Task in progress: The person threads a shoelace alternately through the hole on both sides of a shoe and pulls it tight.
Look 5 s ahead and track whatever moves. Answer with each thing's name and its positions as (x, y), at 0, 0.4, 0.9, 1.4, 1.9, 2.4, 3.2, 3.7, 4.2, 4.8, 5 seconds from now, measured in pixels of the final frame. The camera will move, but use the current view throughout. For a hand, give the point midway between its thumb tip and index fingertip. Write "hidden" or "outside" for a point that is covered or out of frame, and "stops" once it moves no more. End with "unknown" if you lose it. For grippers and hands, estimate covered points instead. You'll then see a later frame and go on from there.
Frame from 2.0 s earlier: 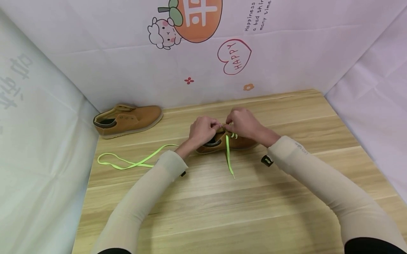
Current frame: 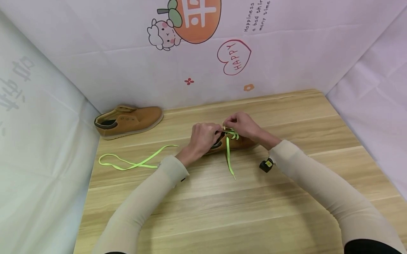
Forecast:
brown leather shoe: (228, 142) (227, 142) (228, 141) (228, 141) (228, 141) (228, 141) (228, 140) (228, 140) (228, 139) (225, 115) (225, 111)
neon green shoelace: (228, 140) (228, 138) (228, 137) (227, 134) (227, 132) (228, 132) (228, 137) (228, 138) (228, 138) (224, 112) (222, 109)
left hand: (225, 131) (225, 131) (225, 131) (225, 131) (225, 130) (226, 130) (223, 131) (215, 140) (213, 141) (213, 117) (211, 112)
right hand: (228, 125) (228, 121) (231, 112) (234, 98) (237, 88) (237, 88) (235, 120) (251, 130) (250, 137) (250, 114) (247, 109)

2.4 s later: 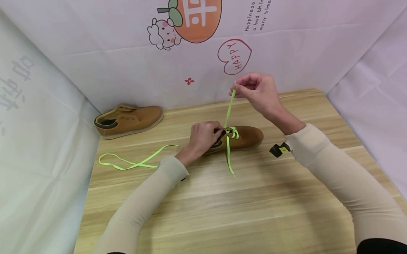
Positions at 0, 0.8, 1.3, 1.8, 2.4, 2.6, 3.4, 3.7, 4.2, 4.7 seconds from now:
brown leather shoe: (229, 140) (229, 140) (229, 140) (228, 139) (225, 115) (225, 110) (222, 111) stops
neon green shoelace: (228, 132) (229, 136) (228, 138) (228, 138) (224, 112) (222, 108) (218, 109) stops
left hand: (226, 129) (224, 131) (215, 140) (213, 141) (213, 117) (212, 112) (207, 109) (191, 100) (132, 99) (112, 112)
right hand: (238, 88) (235, 120) (251, 130) (251, 137) (250, 114) (248, 109) (243, 110) (237, 104) (201, 100) (168, 111)

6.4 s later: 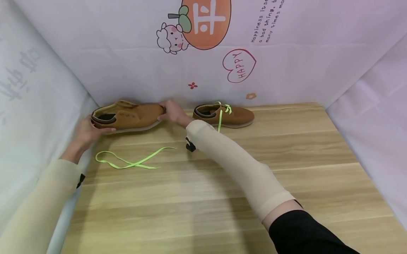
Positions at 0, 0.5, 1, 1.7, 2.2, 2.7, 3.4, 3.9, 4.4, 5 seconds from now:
brown leather shoe: (128, 117) (139, 110) (173, 116) (217, 142) (219, 151) (219, 145) stops
left hand: (113, 123) (121, 120) (149, 127) (195, 146) (197, 156) (198, 150) (199, 148) (199, 144) (181, 146) (161, 168)
right hand: (162, 112) (175, 107) (211, 114) (253, 139) (252, 148) (251, 142) stops

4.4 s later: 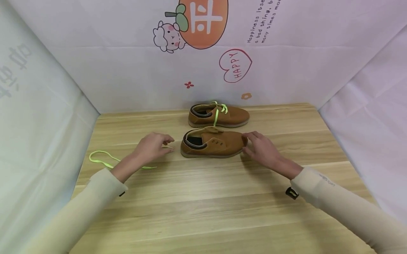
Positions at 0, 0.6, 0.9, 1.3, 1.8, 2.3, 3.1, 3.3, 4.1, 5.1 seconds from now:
neon green shoelace: (112, 162) (112, 162) (120, 161) (122, 161) (126, 164) (153, 163) (173, 164) (176, 165) (179, 167) (199, 166)
left hand: (177, 146) (157, 168) (154, 169) (153, 169) (164, 162) (191, 160) (216, 158) (219, 158) (220, 157) (222, 141)
right hand: (247, 142) (246, 143) (245, 144) (245, 145) (244, 145) (240, 147) (224, 153) (223, 153) (226, 150) (233, 151)

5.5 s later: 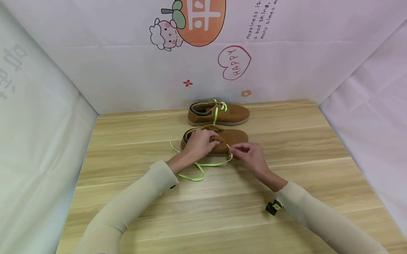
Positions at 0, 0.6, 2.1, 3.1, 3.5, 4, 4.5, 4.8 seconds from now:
neon green shoelace: (200, 166) (201, 166) (203, 167) (203, 167) (204, 167) (207, 160) (217, 153) (220, 149)
right hand: (234, 150) (231, 149) (230, 144) (227, 145) (226, 142) (236, 127) (256, 109) (264, 100)

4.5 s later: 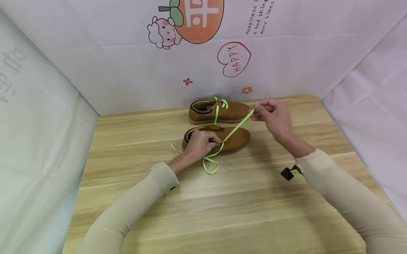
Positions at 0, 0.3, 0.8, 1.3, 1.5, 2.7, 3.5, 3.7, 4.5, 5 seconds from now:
neon green shoelace: (218, 151) (221, 147) (224, 142) (225, 140) (224, 140) (223, 142) stops
left hand: (224, 143) (224, 143) (224, 143) (224, 143) (225, 143) (224, 126) stops
right hand: (257, 106) (265, 96) (276, 82) (280, 76) (278, 77) (247, 116) (231, 130) (230, 130) (228, 128) (228, 124)

